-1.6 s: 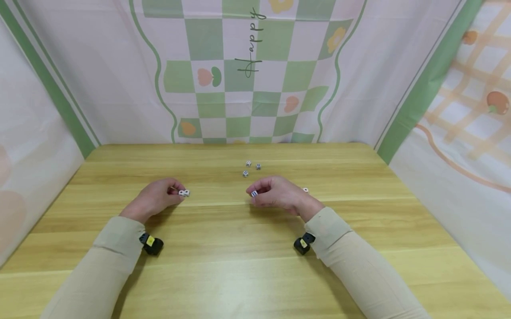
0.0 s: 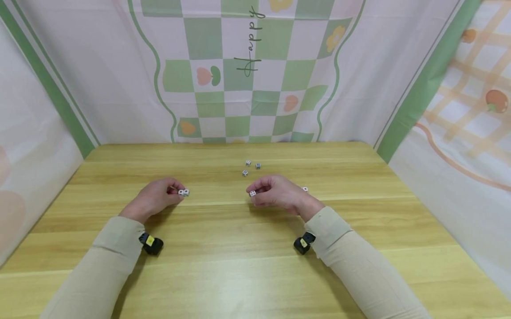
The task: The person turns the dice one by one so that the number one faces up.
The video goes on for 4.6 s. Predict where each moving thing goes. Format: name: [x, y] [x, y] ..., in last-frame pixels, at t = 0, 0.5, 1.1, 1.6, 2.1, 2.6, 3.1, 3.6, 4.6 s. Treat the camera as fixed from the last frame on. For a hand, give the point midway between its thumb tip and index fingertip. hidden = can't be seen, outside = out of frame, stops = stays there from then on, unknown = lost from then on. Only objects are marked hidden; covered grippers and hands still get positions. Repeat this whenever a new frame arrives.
small white die: [252, 193] [252, 193] [253, 194] [254, 195] [265, 187] [289, 175] [306, 172] [314, 181] [311, 189]
right hand: [261, 196] [260, 196] [261, 197] [262, 198] [273, 190] [296, 177] [313, 175] [322, 184] [320, 193]

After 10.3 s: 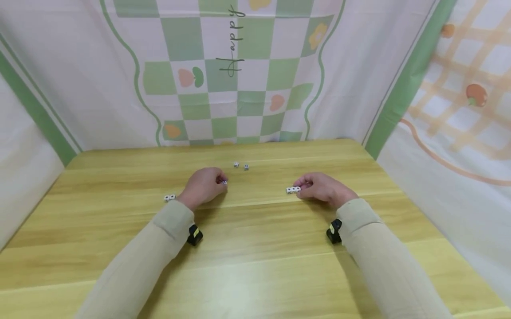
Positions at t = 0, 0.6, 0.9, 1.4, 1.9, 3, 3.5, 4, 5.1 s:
small white die: [225, 183] [227, 191] stops
left hand: [237, 185] [240, 193] stops

